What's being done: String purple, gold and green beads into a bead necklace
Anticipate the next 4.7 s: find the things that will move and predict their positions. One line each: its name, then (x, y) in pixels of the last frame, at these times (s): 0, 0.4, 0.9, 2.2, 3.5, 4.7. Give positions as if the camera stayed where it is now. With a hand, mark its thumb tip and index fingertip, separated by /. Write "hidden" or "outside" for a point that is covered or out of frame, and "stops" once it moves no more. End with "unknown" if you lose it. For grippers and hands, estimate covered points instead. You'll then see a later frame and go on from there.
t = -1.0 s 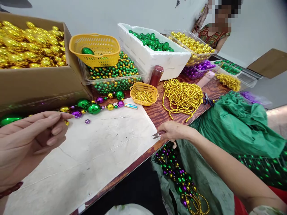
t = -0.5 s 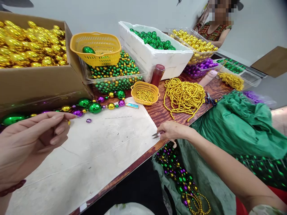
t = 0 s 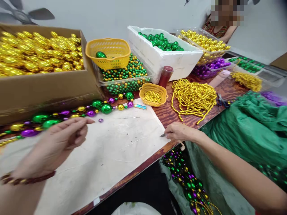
pink thread snips: (166, 134) (132, 137) (117, 142) (148, 119) stops
thin white thread: hidden (95, 135) (91, 138) (101, 151) (75, 171) (120, 136)
right hand: (168, 136)/(170, 139) (135, 140)/(133, 137) (118, 144)/(120, 145) (152, 122)/(152, 120) (114, 144)/(112, 148) (123, 133)/(120, 134)

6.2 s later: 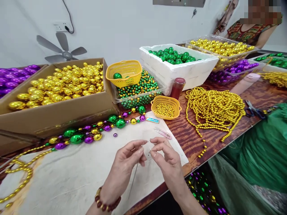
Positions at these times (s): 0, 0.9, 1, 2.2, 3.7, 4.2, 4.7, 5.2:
long beading needle: (135, 174) (134, 173) (135, 173) (135, 174) (135, 173) (135, 173) (136, 172) (146, 173)
thin white thread: (148, 153) (140, 164) (140, 164) (142, 167) (142, 167) (142, 167) (143, 161) (155, 152)
left hand: (143, 149)/(146, 141) (138, 169)/(141, 163) (138, 170)/(141, 163) (141, 169)/(144, 164) (141, 169)/(144, 166) (142, 169)/(145, 165) (140, 165)/(143, 163) (153, 154)/(153, 158)
right hand: (154, 152)/(152, 156) (143, 168)/(142, 175) (144, 169)/(142, 175) (145, 167)/(144, 175) (145, 167)/(144, 175) (146, 169)/(145, 175) (147, 162)/(146, 167) (162, 140)/(159, 140)

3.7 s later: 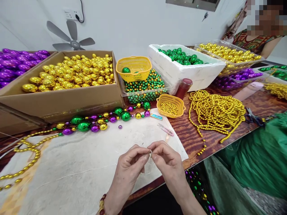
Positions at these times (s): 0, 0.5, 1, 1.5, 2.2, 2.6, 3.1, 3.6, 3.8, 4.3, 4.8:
pink thread snips: (165, 130) (165, 130) (165, 130) (165, 130) (165, 127) (176, 128) (172, 155) (173, 139) (168, 129) (169, 132) (169, 132)
long beading needle: (142, 159) (142, 159) (142, 159) (152, 161) (151, 164) (150, 166) (156, 163) (153, 167) (153, 169) (153, 165) (153, 166)
thin white thread: (151, 153) (151, 153) (151, 149) (160, 144) (156, 146) (157, 145) (163, 148) (161, 150) (156, 148) (155, 144) (155, 146)
left hand: (149, 155)/(152, 153) (150, 155)/(153, 153) (148, 153)/(150, 151) (159, 145)/(158, 149) (156, 145)/(155, 147) (155, 146)/(154, 148) (161, 149)/(161, 152) (160, 149)/(159, 152) (156, 147)/(155, 148) (155, 145)/(154, 146) (157, 148)/(157, 148)
right hand: (153, 154)/(153, 160) (154, 155)/(154, 161) (155, 150)/(154, 154) (166, 134)/(164, 134) (164, 128)/(165, 125) (177, 129)/(171, 130) (171, 156)/(164, 150) (170, 142)/(168, 136) (167, 132)/(166, 128) (158, 145)/(155, 145) (158, 144)/(155, 147)

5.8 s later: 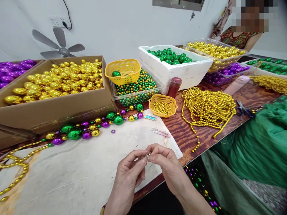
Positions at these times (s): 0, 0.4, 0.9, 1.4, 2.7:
long beading needle: (139, 162) (137, 163) (137, 163) (136, 164) (144, 157)
left hand: (146, 157)/(148, 153) (146, 159)/(148, 155) (145, 160)/(147, 155) (146, 159)/(148, 156) (142, 162)/(152, 157)

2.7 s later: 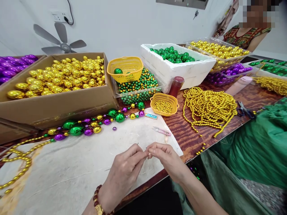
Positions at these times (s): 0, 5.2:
yellow basket with large green beads: (125, 69) (117, 40)
left hand: (144, 159)/(154, 154) (113, 57)/(112, 59)
right hand: (150, 152)/(149, 159) (125, 72)/(125, 72)

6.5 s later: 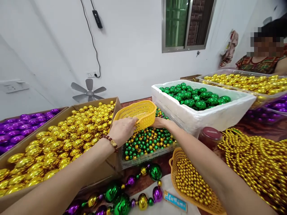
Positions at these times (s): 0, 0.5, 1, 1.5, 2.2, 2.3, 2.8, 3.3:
yellow basket with large green beads: (136, 116) (135, 118) (134, 121) (137, 122) (137, 131) (136, 134) stops
left hand: (133, 127)/(135, 125) (140, 131)/(141, 127) (133, 138)/(134, 138) (134, 139)/(136, 132) (140, 168)/(140, 148) outside outside outside

